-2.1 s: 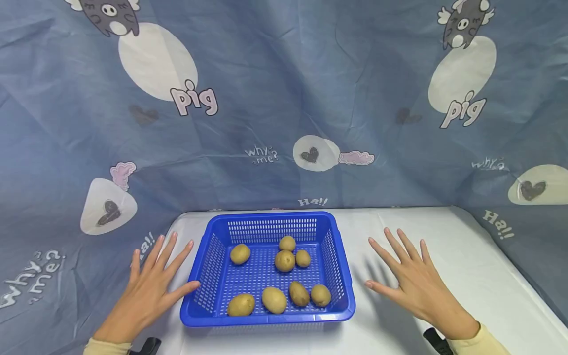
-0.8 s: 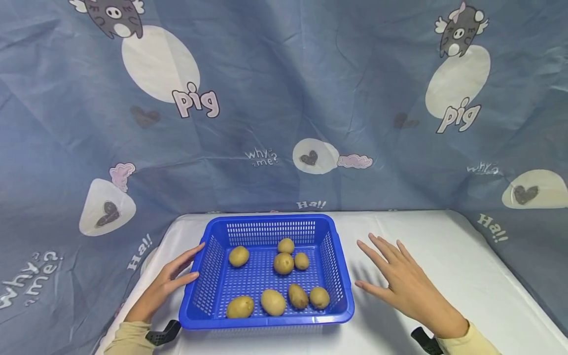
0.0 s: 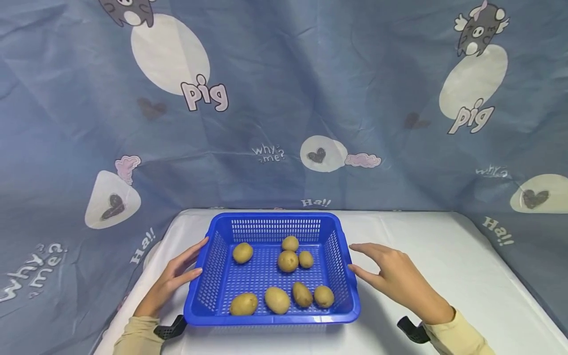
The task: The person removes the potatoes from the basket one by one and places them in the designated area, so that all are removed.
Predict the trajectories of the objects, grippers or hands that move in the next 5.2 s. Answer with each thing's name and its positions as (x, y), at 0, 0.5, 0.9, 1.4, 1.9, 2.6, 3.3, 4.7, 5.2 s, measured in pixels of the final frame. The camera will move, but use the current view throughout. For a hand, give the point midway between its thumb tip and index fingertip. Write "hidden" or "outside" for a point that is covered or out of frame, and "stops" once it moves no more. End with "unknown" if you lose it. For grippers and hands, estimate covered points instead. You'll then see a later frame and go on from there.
right hand: (345, 257) (330, 253) (315, 250) (295, 244) (275, 244) (249, 246) (241, 249) (233, 255) (234, 252)

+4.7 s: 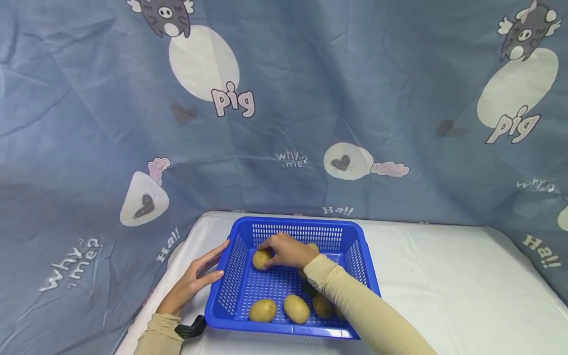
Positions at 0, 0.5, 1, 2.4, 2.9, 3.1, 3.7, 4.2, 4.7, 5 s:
yellow potato: (263, 259) (264, 257) (265, 249) (299, 230) (315, 228) (327, 228) (353, 232) (375, 238) (383, 248) (386, 254)
right hand: (253, 259) (254, 256) (257, 249) (291, 229) (308, 226) (321, 227) (348, 231) (371, 236) (379, 247) (380, 252)

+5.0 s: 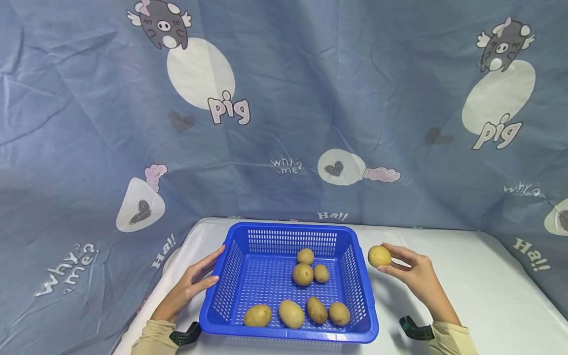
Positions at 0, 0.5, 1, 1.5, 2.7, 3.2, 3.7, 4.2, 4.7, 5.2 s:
yellow potato: (379, 257) (381, 264) (382, 268) stops
right hand: (374, 256) (377, 263) (377, 267) (376, 270) (376, 269) (376, 268) (378, 268) (383, 266) (387, 260) (380, 249)

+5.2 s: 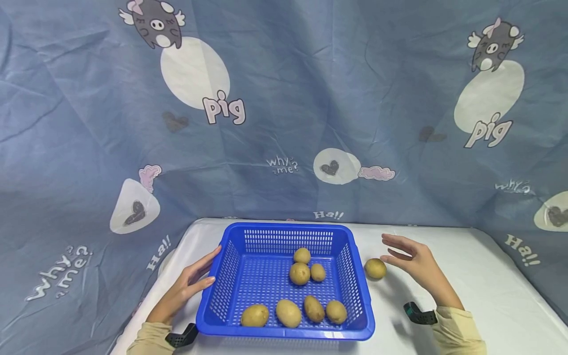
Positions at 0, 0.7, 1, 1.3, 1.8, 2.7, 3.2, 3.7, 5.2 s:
right hand: (376, 247) (344, 239) (329, 241) (317, 244) (302, 254) (291, 269) (288, 276) (286, 279) (282, 268)

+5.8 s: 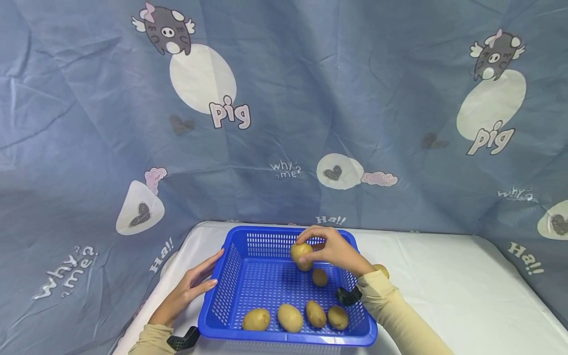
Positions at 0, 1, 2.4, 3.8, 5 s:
round brownish potato: (302, 253) (330, 242) (383, 257) (403, 274) (404, 273)
right hand: (291, 253) (324, 240) (380, 254) (396, 268) (396, 267)

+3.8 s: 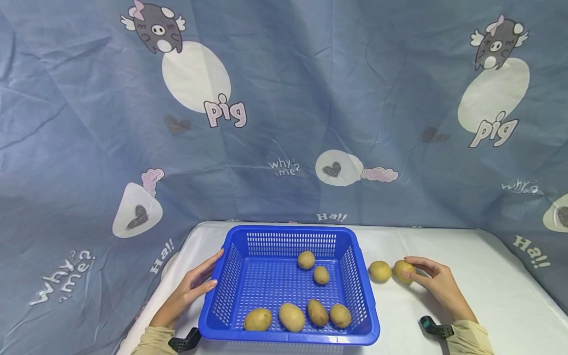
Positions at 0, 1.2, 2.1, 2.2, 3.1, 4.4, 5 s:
right hand: (399, 265) (399, 264) (399, 264) (399, 264) (401, 263) (365, 260) (322, 269)

